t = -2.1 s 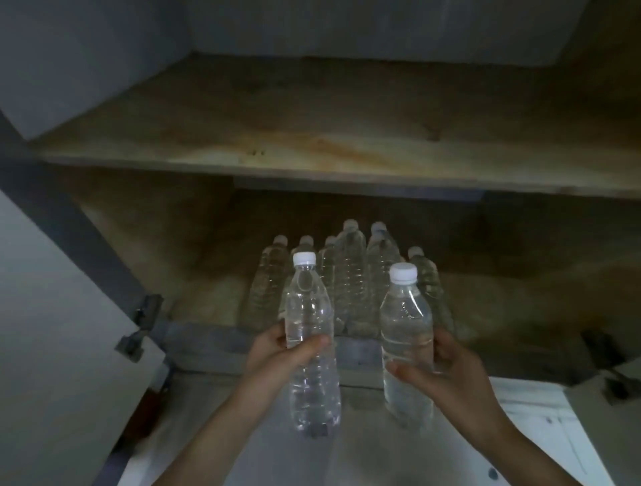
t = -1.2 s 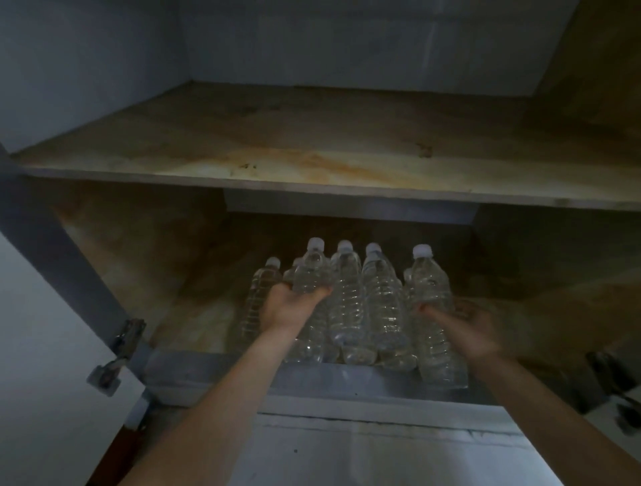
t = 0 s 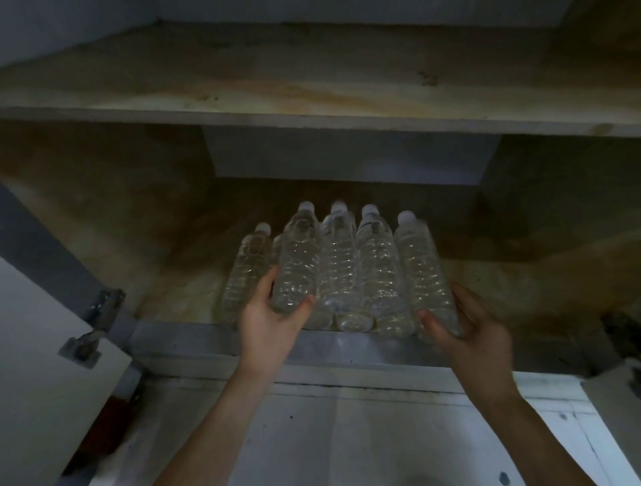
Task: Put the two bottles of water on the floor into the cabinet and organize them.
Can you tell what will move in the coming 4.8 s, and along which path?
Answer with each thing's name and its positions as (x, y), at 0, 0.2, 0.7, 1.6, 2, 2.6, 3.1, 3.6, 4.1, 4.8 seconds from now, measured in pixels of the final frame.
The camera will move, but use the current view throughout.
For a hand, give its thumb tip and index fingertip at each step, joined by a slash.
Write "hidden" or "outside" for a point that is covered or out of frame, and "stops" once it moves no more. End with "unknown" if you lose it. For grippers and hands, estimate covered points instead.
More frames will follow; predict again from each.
clear water bottle with white cap: (424, 273) (422, 265) (422, 266) (420, 258) stops
left hand: (311, 299)/(283, 267) (312, 293)/(286, 260) (388, 317)/(377, 271) (393, 320)/(388, 273) (391, 320)/(379, 270) (390, 316)/(381, 267) (387, 316)/(380, 266) (352, 328)/(322, 272) (348, 321)/(321, 273) (308, 326)/(260, 279)
right hand: (419, 315)/(433, 285) (415, 301)/(430, 272) (418, 308)/(434, 277) (418, 326)/(435, 294) (408, 330)/(442, 293) (409, 326)/(445, 295) (411, 330)/(442, 294) (392, 339)/(407, 312) (405, 329)/(407, 308) (359, 339)/(363, 318)

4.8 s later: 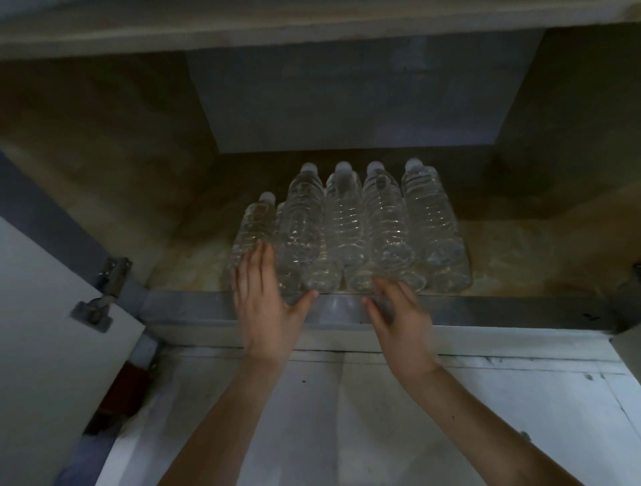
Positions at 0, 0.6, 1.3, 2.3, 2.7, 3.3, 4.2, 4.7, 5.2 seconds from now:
left hand: (316, 288)/(264, 241) (317, 282)/(278, 249) (315, 282)/(279, 251) (275, 284)/(239, 251) (278, 283)/(239, 244) (308, 259)/(292, 213) (355, 260)/(336, 210) (390, 255)/(382, 217) (387, 255)/(381, 219)
right hand: (369, 300)/(372, 278) (372, 299)/(377, 287) (381, 285)/(380, 278) (336, 280)/(338, 274) (333, 285)/(335, 277) (354, 261)/(350, 220) (407, 257)/(424, 208) (434, 256)/(442, 216) (433, 259)/(443, 215)

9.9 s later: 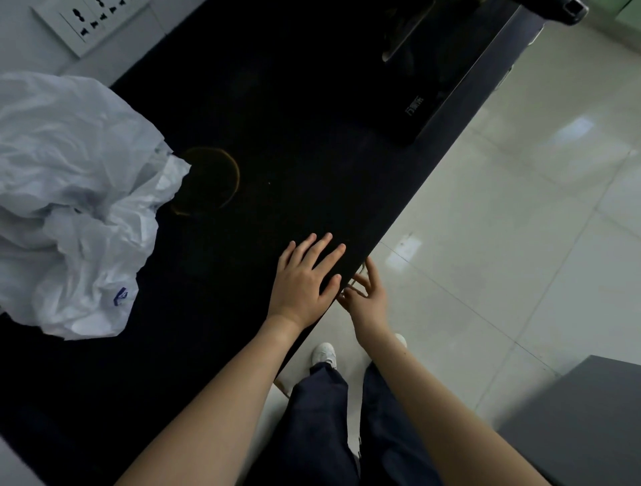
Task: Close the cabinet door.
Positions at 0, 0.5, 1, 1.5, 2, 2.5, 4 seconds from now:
pale green cabinet door: (353, 280) (362, 264) stops
pale green cabinet door: (268, 421) (268, 421) (268, 421) (268, 421) (268, 421) outside (269, 395)
left hand: (335, 273)/(338, 244) (331, 269)/(332, 242) (275, 313)/(261, 271) (266, 478)/(237, 472) outside outside (304, 343)/(272, 380)
right hand: (345, 293)/(364, 256) (366, 279)/(373, 250) (329, 270)/(320, 228) (282, 380)/(256, 354) (265, 445)/(223, 443) (267, 399)/(222, 401) (308, 320)/(275, 323)

